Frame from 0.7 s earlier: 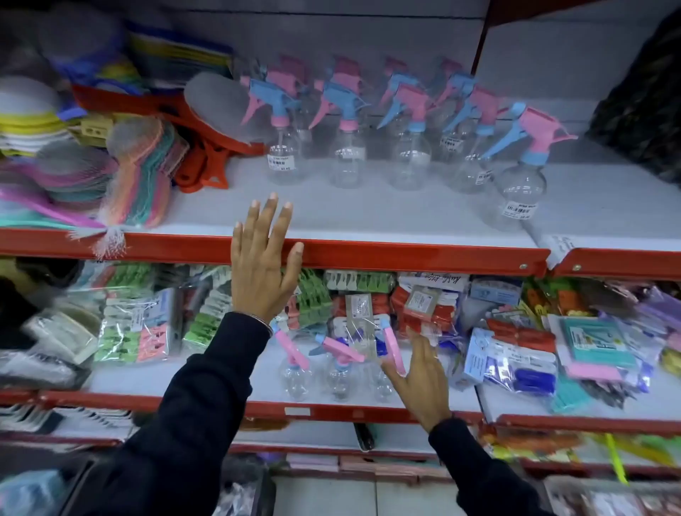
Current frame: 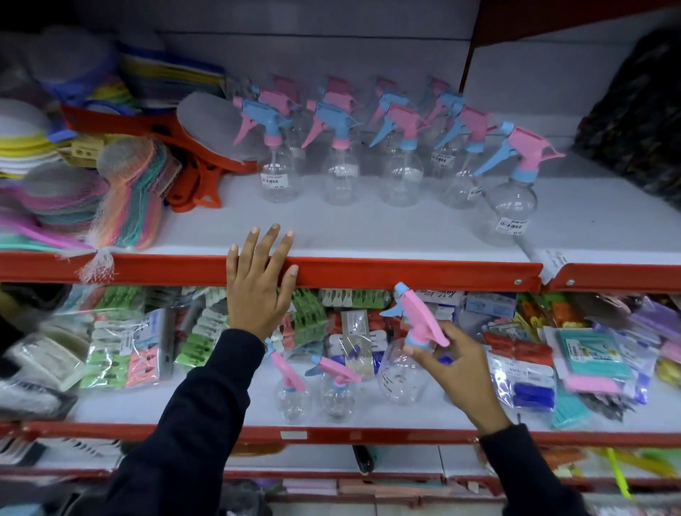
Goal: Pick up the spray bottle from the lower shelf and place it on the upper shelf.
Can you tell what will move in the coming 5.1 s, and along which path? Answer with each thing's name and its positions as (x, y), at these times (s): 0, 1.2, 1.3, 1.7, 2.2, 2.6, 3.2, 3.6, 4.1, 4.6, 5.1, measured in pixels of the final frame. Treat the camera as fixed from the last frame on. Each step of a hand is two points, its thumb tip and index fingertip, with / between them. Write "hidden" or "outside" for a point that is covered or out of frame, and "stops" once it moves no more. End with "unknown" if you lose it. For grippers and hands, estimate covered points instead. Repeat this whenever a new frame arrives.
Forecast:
clear spray bottle with pink head: (408, 353) (407, 190) stops
clear spray bottle with pink head: (338, 390) (338, 390) (338, 390) (338, 390) (335, 391) (349, 359) (320, 175) (314, 185) (305, 182) (253, 175) (253, 175)
left hand: (291, 262)/(287, 232) (291, 262)/(287, 232) (291, 262)/(286, 233) (254, 260)/(245, 228) (242, 262)/(234, 229) (243, 262)/(234, 230) (243, 262)/(234, 230) (243, 261)/(235, 228) (243, 261)/(235, 229) (199, 257)/(191, 226) (200, 258)/(193, 227)
right hand: (406, 351)/(416, 330) (410, 174)/(420, 166) (411, 176)/(419, 166) (392, 278)/(398, 261) (332, 396)/(336, 366) (352, 358)/(357, 338) (328, 156)/(350, 153) (318, 170)/(339, 165) (323, 172)/(331, 167) (285, 332)/(289, 316) (278, 381)/(289, 369)

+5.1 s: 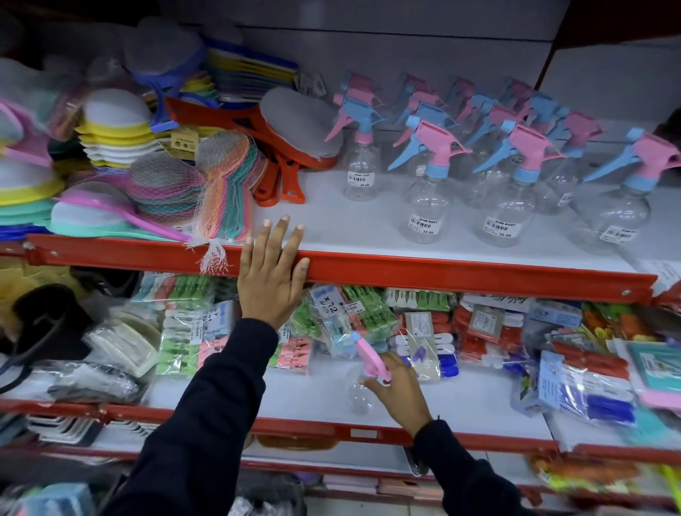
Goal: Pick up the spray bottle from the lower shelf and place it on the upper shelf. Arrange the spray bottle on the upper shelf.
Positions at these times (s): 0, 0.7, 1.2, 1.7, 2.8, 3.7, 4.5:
clear spray bottle with pink head: (516, 190) (516, 190) (516, 190) (516, 190) (516, 190) (521, 191) (536, 193)
clear spray bottle with pink head: (367, 380) (380, 185) (357, 188) stops
left hand: (302, 253)/(295, 222) (303, 253)/(296, 225) (303, 253)/(297, 224) (307, 250)/(298, 224) (373, 206)/(366, 173) (507, 224)/(496, 183) (581, 223)/(577, 189)
right hand: (359, 379)/(368, 367) (376, 166)/(395, 158) (349, 171)/(369, 168) (367, 170)/(377, 156) (453, 196)/(450, 179) (566, 199)/(565, 183) outside/(658, 192)

